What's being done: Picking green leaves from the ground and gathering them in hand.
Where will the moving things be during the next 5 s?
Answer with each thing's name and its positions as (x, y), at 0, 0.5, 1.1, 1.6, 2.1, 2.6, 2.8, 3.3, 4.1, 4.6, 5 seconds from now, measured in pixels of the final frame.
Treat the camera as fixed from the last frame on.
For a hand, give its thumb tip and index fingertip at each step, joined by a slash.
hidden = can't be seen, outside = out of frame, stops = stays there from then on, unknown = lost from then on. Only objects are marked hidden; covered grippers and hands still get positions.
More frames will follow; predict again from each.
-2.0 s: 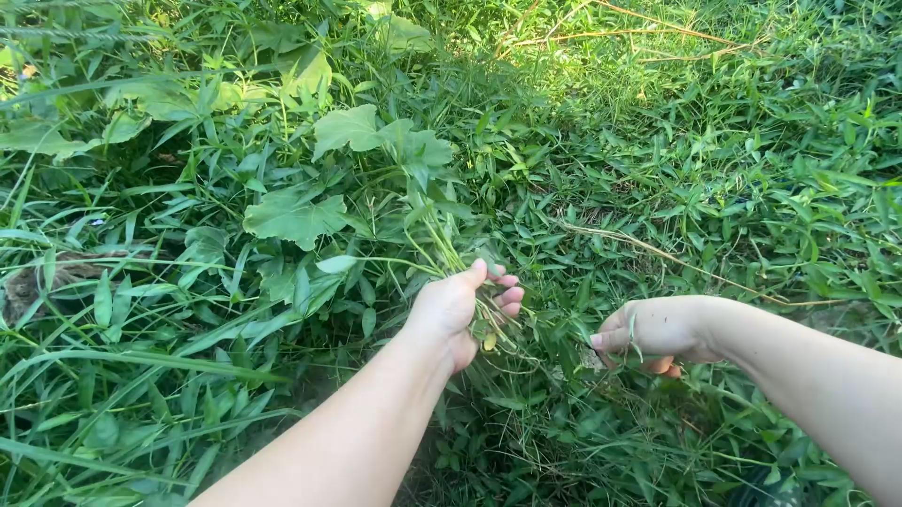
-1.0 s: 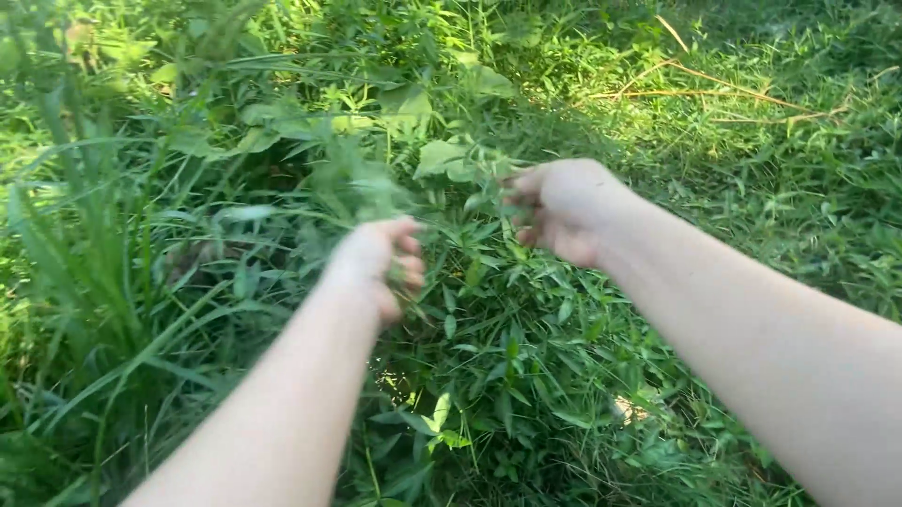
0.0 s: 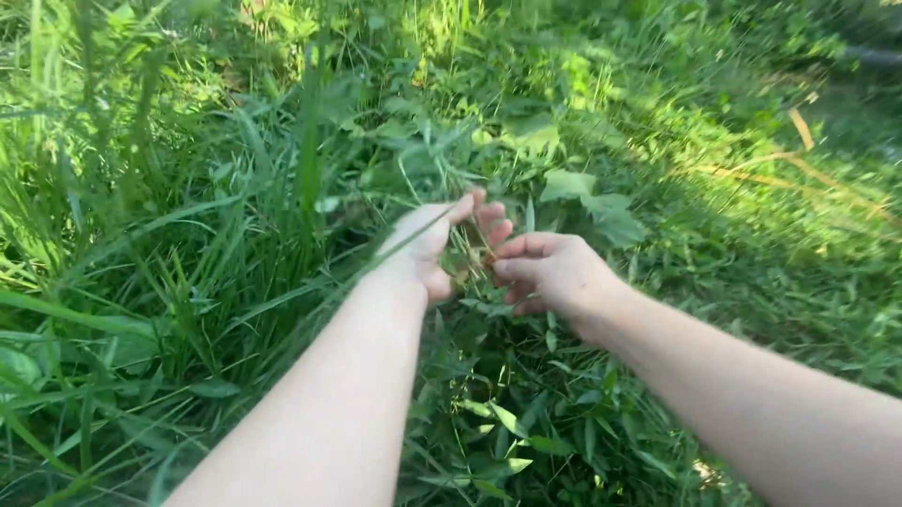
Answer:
bunch of green leafy stems: (457, 218) (447, 292) (375, 292) (372, 292) (369, 279) (399, 281) (416, 274) (478, 243) (338, 211) (419, 288) (426, 281)
green leafy sprig: hidden hidden hidden hidden (446, 374) (503, 370) (555, 342) (636, 220) hidden hidden hidden
left hand: (469, 193)/(482, 194) (470, 285)/(483, 295) (386, 288)/(395, 291) (382, 288)/(391, 293) (377, 272)/(386, 278) (408, 272)/(418, 277) (430, 266)/(438, 268) (515, 241)/(510, 257) (365, 204)/(372, 217) (441, 285)/(438, 299) (449, 280)/(445, 295)
right hand: (499, 267)/(495, 264) (537, 324)/(524, 336) (511, 384)/(521, 389) (461, 361)/(466, 360) (452, 379)/(447, 381) (511, 382)/(507, 388) (564, 331)/(553, 337) (627, 217)/(606, 227) (510, 348)/(490, 346) (463, 396)/(469, 391) (486, 409)/(479, 411)

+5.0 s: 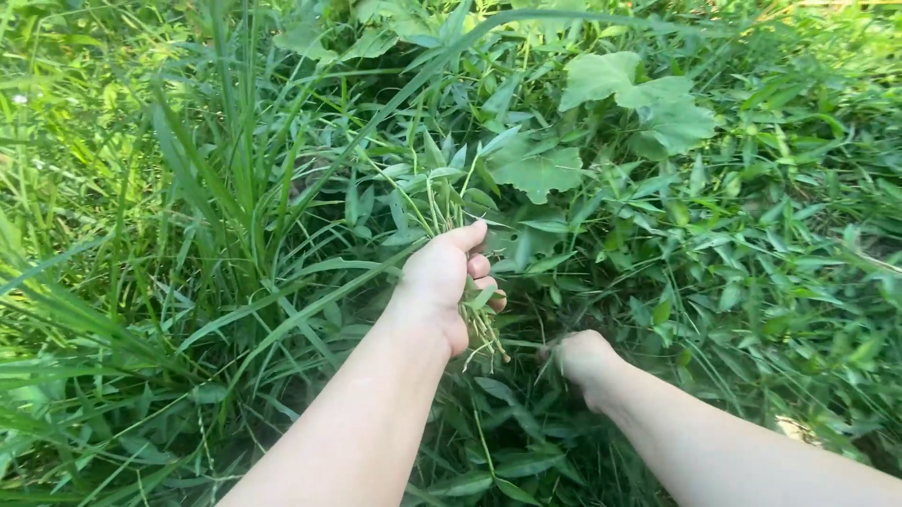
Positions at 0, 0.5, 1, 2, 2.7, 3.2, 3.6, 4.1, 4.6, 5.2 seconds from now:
bunch of green leafy stems: (451, 228) (476, 214) (524, 189) (447, 164) (498, 166) (478, 147) (462, 151) (543, 146) (474, 136) (499, 146)
green leafy sprig: (536, 348) (660, 318) (763, 345) (573, 180) (583, 167) (614, 186) (724, 135) (618, 70) hidden hidden
left hand: (479, 222)/(476, 243) (506, 206)/(504, 224) (566, 158)/(564, 201) (475, 148)/(486, 166) (538, 161)/(541, 180) (506, 127)/(536, 150) (494, 145)/(504, 169) (609, 140)/(608, 163) (514, 118)/(502, 146) (541, 132)/(558, 156)
right hand: (543, 349)/(535, 352) (656, 256)/(646, 263) (593, 166)/(588, 195) (606, 176)/(564, 159) (561, 226)/(565, 234) (597, 167)/(597, 176) (713, 84)/(706, 96) (626, 194)/(620, 104) (622, 149)/(612, 88) (601, 245)/(609, 257)

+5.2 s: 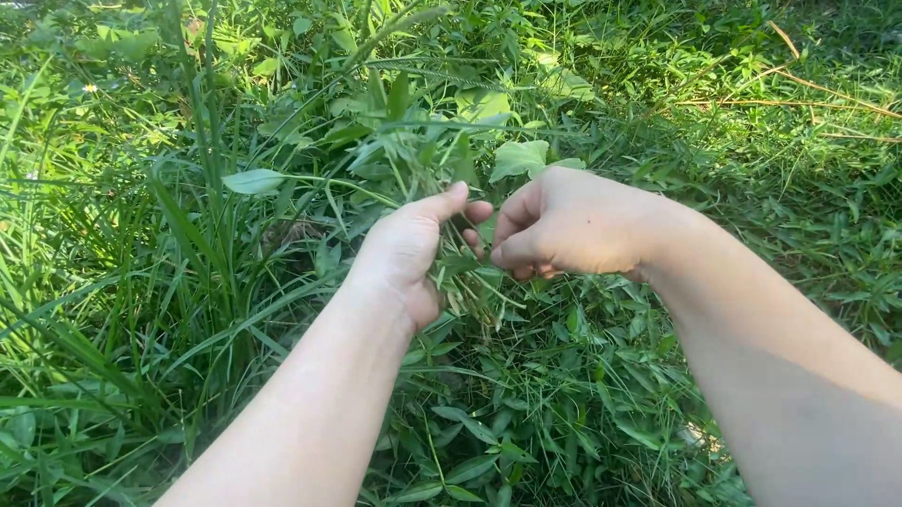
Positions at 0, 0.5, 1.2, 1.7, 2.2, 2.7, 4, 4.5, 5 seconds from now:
bunch of green leafy stems: (428, 197) (424, 194) (287, 166) (359, 231) (373, 246) (414, 239) (401, 255) (404, 259) (424, 257)
left hand: (458, 187)/(472, 203) (450, 181)/(477, 199) (317, 157)/(323, 175) (380, 214)/(380, 241) (400, 231)/(399, 252) (444, 233)/(440, 254) (426, 248)/(428, 259) (429, 252)/(431, 264) (451, 252)/(453, 262)
right hand: (498, 263)/(508, 272) (503, 203)/(504, 211) (714, 133)/(728, 107) (513, 342)/(499, 346) (500, 353)/(508, 358) (524, 306)/(528, 323) (519, 299)/(521, 303) (526, 308)/(527, 311) (515, 352)/(521, 349)

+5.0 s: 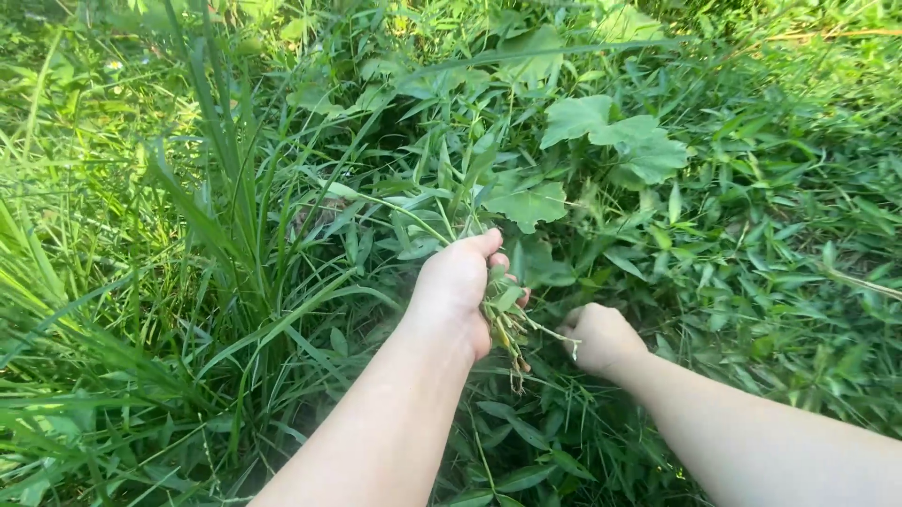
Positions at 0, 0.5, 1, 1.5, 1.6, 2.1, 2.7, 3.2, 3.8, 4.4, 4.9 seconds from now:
bunch of green leafy stems: (465, 237) (476, 209) (497, 171) (465, 166) (441, 156) (383, 208) (427, 232) (422, 246) (442, 241) (468, 220) (482, 204)
left hand: (495, 231)/(497, 242) (504, 204)/(505, 220) (539, 142)/(546, 176) (495, 158)/(515, 183) (471, 149)/(485, 175) (420, 189)/(424, 200) (472, 229)/(472, 235) (464, 242)/(465, 248) (481, 242)/(481, 253) (511, 219)/(510, 226) (493, 166)/(510, 187)
right hand: (562, 334)/(567, 331) (608, 216)/(598, 230) (533, 217)/(564, 260) (539, 237)/(563, 277) (544, 236)/(564, 277) (648, 236)/(631, 236) (597, 341)/(584, 340) (557, 354)/(555, 351) (565, 352)/(575, 356) (666, 122)/(644, 127) (509, 224)/(494, 200)

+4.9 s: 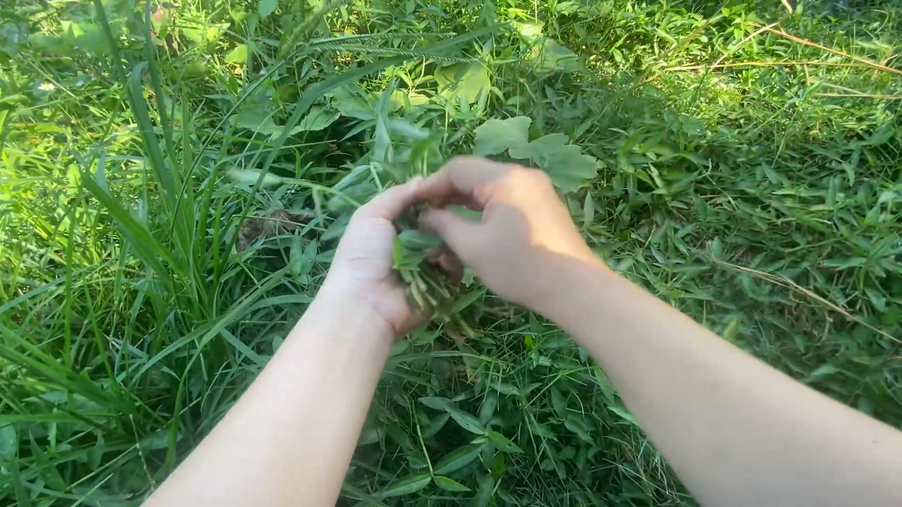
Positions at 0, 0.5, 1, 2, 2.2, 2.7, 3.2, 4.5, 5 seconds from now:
bunch of green leafy stems: (406, 204) (339, 202) (378, 235) (387, 232) (379, 211) (405, 191) (428, 239) (310, 291) (316, 272)
green leafy sprig: hidden hidden hidden (506, 332) (548, 246) (530, 161) hidden hidden hidden
left hand: (415, 170)/(432, 189) (355, 191)/(363, 198) (399, 220)/(401, 237) (411, 223)/(413, 234) (402, 202)/(406, 216) (431, 160)/(436, 198) (468, 231)/(455, 264) (324, 280)/(330, 299) (334, 259)/(340, 273)
right hand: (428, 219)/(415, 199) (495, 296)/(494, 294) (505, 299)/(505, 291) (505, 352)/(513, 358) (538, 256)/(545, 272) (533, 165)/(504, 160) (471, 258)/(465, 206) (450, 378)/(443, 372) (483, 365)/(488, 382)

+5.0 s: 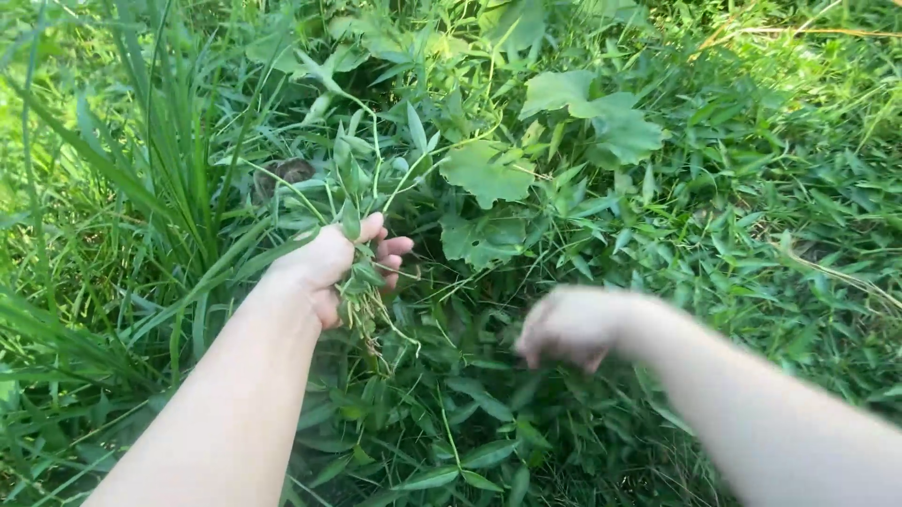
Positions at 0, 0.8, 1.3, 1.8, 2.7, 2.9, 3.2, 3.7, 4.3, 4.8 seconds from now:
bunch of green leafy stems: (355, 228) (354, 223) (338, 221) (338, 220) (388, 237) (425, 229) (459, 223) (535, 217) (450, 187) (430, 174)
branched green leafy sprig: hidden hidden hidden (435, 268) (595, 259) (620, 283) (866, 15) hidden hidden hidden
left hand: (375, 215)/(380, 231) (372, 222)/(380, 227) (360, 219)/(364, 219) (354, 216)/(362, 217) (412, 242)/(424, 247) (449, 234)/(461, 238) (484, 222)/(491, 234) (574, 193)/(586, 227) (479, 163)/(488, 181) (452, 152)/(462, 180)
right hand: (528, 346)/(530, 364) (432, 213)/(422, 232) (436, 282)/(419, 253) (424, 266)/(427, 255) (603, 264)/(604, 276) (619, 285)/(623, 305) (811, 97)/(798, 133) (563, 241)/(542, 237) (553, 260)/(545, 273) (510, 262)/(505, 250)

